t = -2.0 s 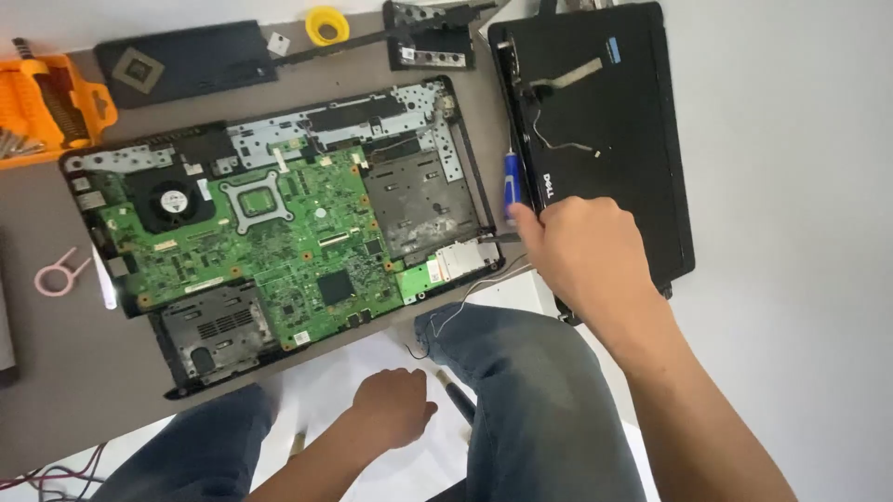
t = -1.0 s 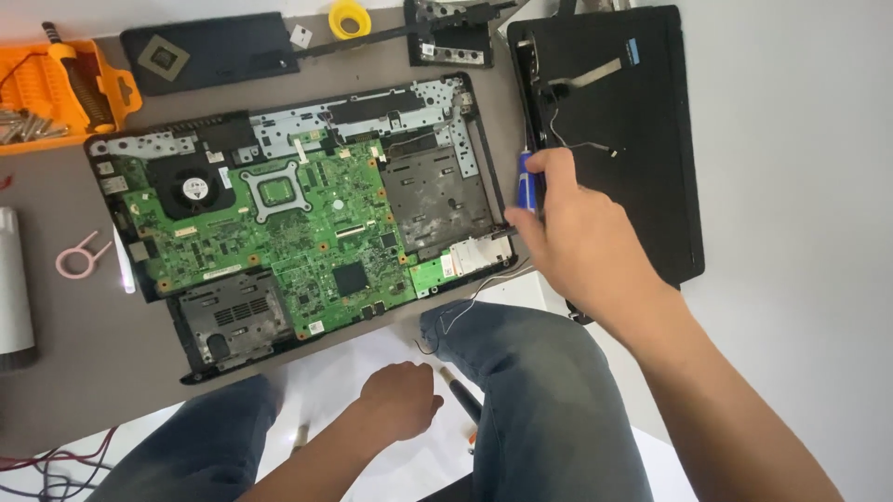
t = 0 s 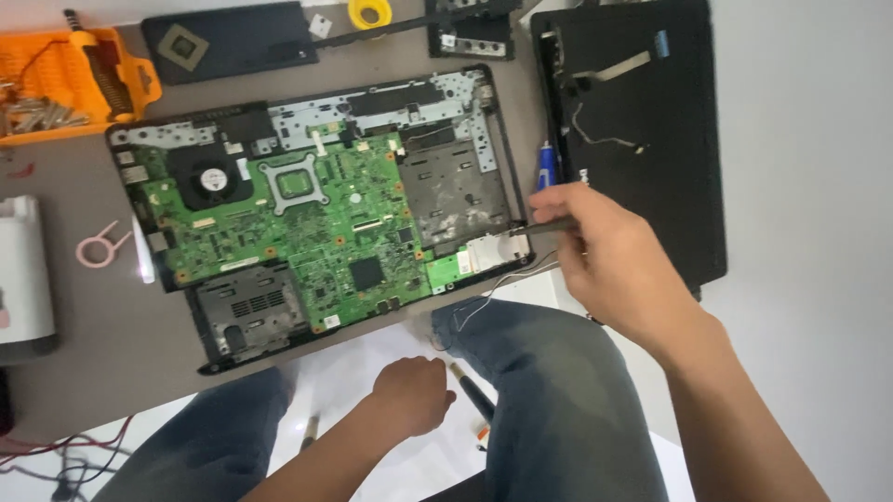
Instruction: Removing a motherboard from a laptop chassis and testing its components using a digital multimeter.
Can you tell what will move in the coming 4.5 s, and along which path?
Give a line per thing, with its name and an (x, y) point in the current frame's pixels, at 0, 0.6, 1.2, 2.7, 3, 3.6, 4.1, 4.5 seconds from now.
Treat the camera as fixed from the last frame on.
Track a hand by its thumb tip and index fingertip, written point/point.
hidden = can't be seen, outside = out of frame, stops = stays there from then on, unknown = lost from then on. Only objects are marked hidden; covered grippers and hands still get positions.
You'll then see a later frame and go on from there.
slim gray precision screwdriver: (544, 227) (549, 229) (563, 305) (587, 264) (572, 268) (565, 278) (562, 275) (552, 266)
left hand: (452, 395)/(432, 391) (449, 393)/(428, 391) (442, 272)/(479, 339) (285, 252)/(314, 233) outside outside outside (317, 416)/(324, 381)
right hand: (569, 238)/(537, 206) (561, 228)/(556, 204) (576, 304)/(575, 284) (578, 258)/(574, 243) (572, 268)/(571, 253) (566, 277)/(566, 267) (590, 270)/(584, 291) (573, 261)/(605, 283)

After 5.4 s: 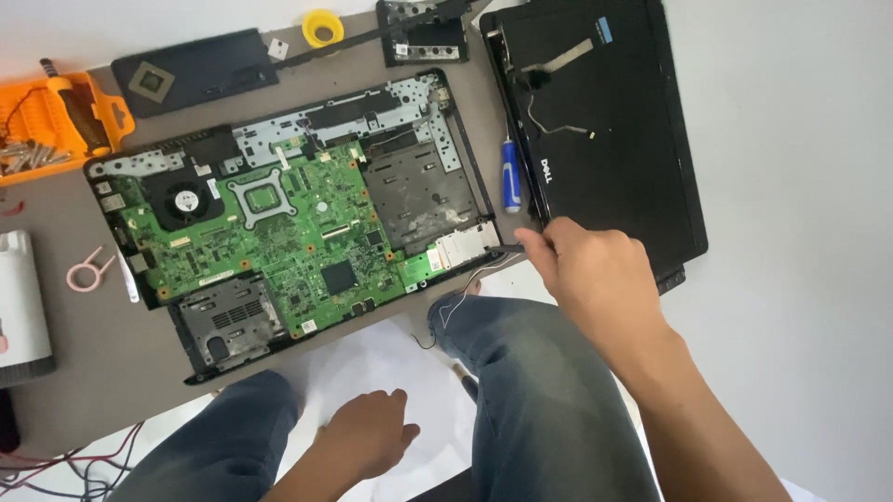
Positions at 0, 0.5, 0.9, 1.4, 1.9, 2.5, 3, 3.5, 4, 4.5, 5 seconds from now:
slim gray precision screwdriver: (512, 248) (505, 244) (498, 248) (491, 250) (508, 241) (507, 247) (520, 243) (529, 247) (455, 338) (443, 334) (406, 389)
left hand: (416, 428)/(394, 420) (422, 422)/(399, 421) (427, 404)/(414, 412) (425, 414)/(390, 425) (427, 409)/(411, 404) (423, 407)/(390, 421) (426, 408)/(388, 414) (430, 400)/(416, 405) (384, 293)/(426, 366) (308, 294)/(299, 351) outside
right hand: (524, 239)/(564, 261) (505, 223)/(568, 255) (505, 265)/(515, 247) (493, 238)/(523, 220) (530, 262)/(496, 214) (516, 266)/(483, 220) (521, 252)/(519, 221) (545, 257)/(528, 230) (463, 346)/(453, 311) (469, 304)/(466, 319) (439, 375)/(424, 381)

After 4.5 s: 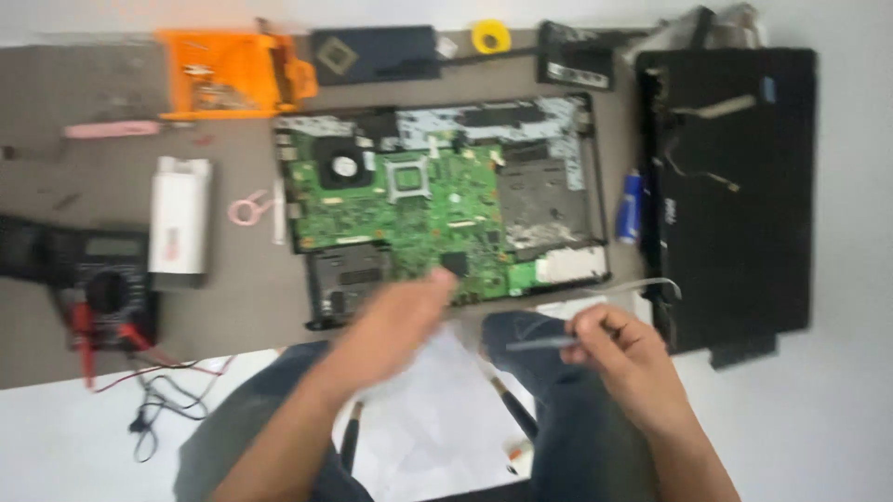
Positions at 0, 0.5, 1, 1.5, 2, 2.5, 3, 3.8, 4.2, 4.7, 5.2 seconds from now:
slim gray precision screwdriver: (547, 343) (495, 386) (504, 359) (479, 321) (377, 267) (466, 298) (478, 306) (460, 280) (456, 281) (458, 281) (452, 275)
small green board with metal card slot: (558, 269) (558, 269) (558, 269) (558, 269) (534, 276) (530, 278) (537, 284) (634, 292) (782, 199) (758, 93) (756, 104)
left hand: (446, 275)/(423, 325) (95, 58)/(81, 109) (138, 137)/(186, 176) (502, 311)/(497, 349) (390, 255)/(406, 277) (466, 301)/(466, 261) (471, 311)/(472, 262) (457, 285)/(451, 259) (460, 290)/(452, 257) (457, 288)/(451, 257) (449, 281)/(442, 258)
right hand: (581, 320)/(572, 335) (532, 381)/(512, 383) (531, 382)/(522, 380) (493, 375)/(480, 337) (551, 289)/(544, 253) (544, 296)/(544, 266) (545, 297)/(550, 270) (658, 270)/(587, 278) (792, 183)/(787, 196) (749, 111)/(776, 109) (622, 242)/(641, 217)

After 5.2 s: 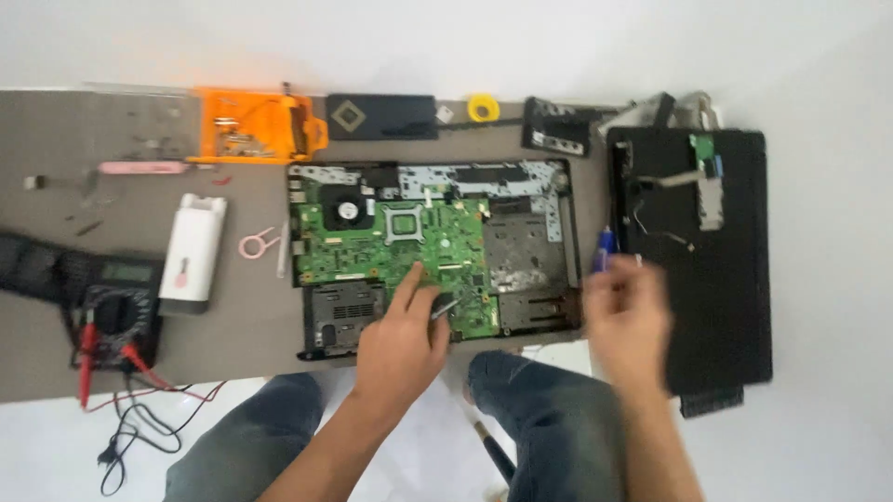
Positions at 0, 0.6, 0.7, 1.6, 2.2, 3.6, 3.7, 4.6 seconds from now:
slim gray precision screwdriver: (442, 311) (453, 306) (456, 305) (333, 256) (318, 253) (296, 251) stops
left hand: (439, 317)/(435, 295) (440, 313)/(434, 295) (441, 312)/(435, 296) (337, 259)/(317, 244) (335, 261)/(311, 248) (318, 259)/(310, 253) stops
right hand: (593, 289)/(610, 268) (482, 250)/(487, 249) (485, 249)/(490, 248) (489, 243)/(485, 252) (490, 237)/(486, 251) (493, 236)/(489, 252) (492, 238)/(488, 254) (479, 242)/(489, 258)

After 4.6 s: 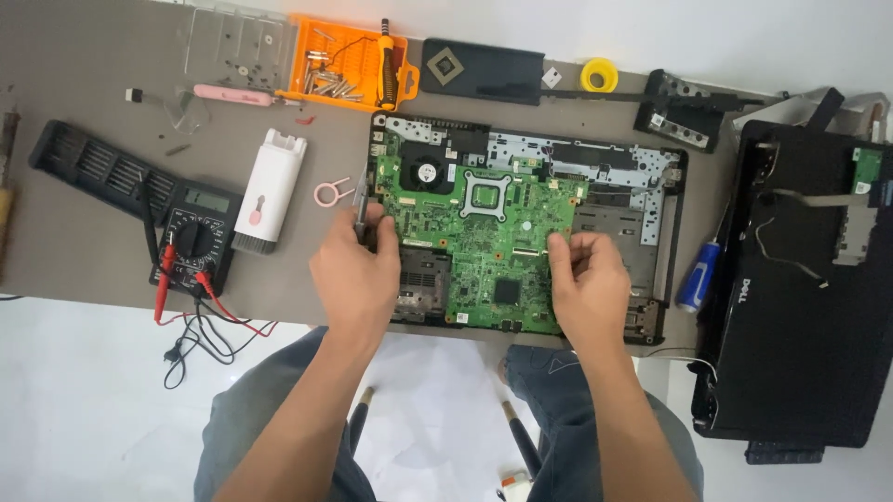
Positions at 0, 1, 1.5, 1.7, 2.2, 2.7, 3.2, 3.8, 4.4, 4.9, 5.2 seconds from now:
slim gray precision screwdriver: (361, 212) (347, 210) (344, 208) (353, 208) (334, 203) (321, 193) (339, 122) (378, 122) hidden hidden hidden
green laptop motherboard: (491, 243) (498, 243) (499, 244) (508, 254) (578, 204) (578, 201) (573, 205) (566, 207) stops
left hand: (383, 220)/(376, 216) (387, 203)/(384, 201) (386, 205)/(382, 204) (394, 208)/(390, 207) (344, 215)/(345, 180) (335, 187)/(321, 168) (344, 113)/(335, 107) (375, 114)/(354, 117) (365, 91)/(351, 114) (396, 87)/(360, 93) (410, 99)/(367, 85)
right hand: (559, 235)/(565, 254) (577, 224)/(563, 237) (589, 230)/(569, 245) (582, 234)/(574, 245) (640, 216)/(635, 215) (645, 211)/(645, 222) (647, 212)/(637, 224) (643, 220)/(638, 236) stops

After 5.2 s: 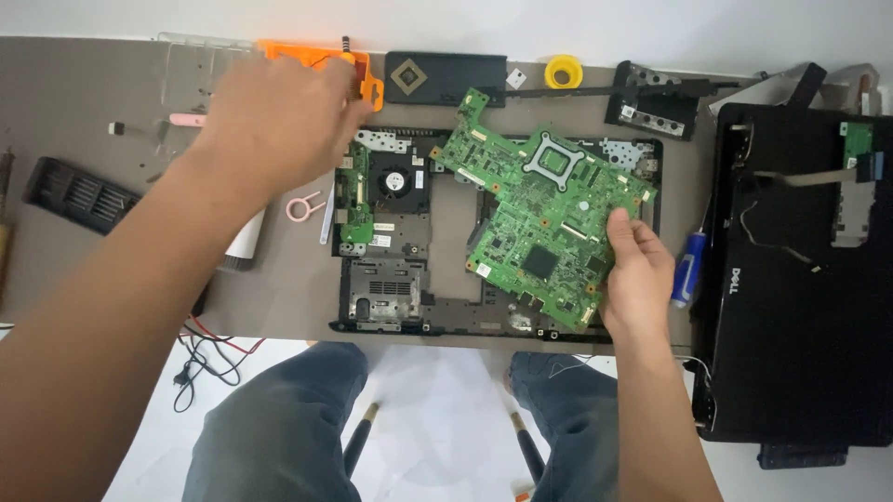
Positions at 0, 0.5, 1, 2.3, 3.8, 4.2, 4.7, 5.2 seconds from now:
slim gray precision screwdriver: hidden hidden (330, 130) (325, 134) (334, 130) (328, 135) (329, 133) (284, 266)
left hand: (365, 106)/(322, 96) (371, 109)/(303, 121) (333, 96)/(270, 127) (297, 89)/(266, 141) (321, 106)/(301, 101) (310, 112)/(296, 115) (310, 110)/(292, 114) (331, 189)/(321, 182)

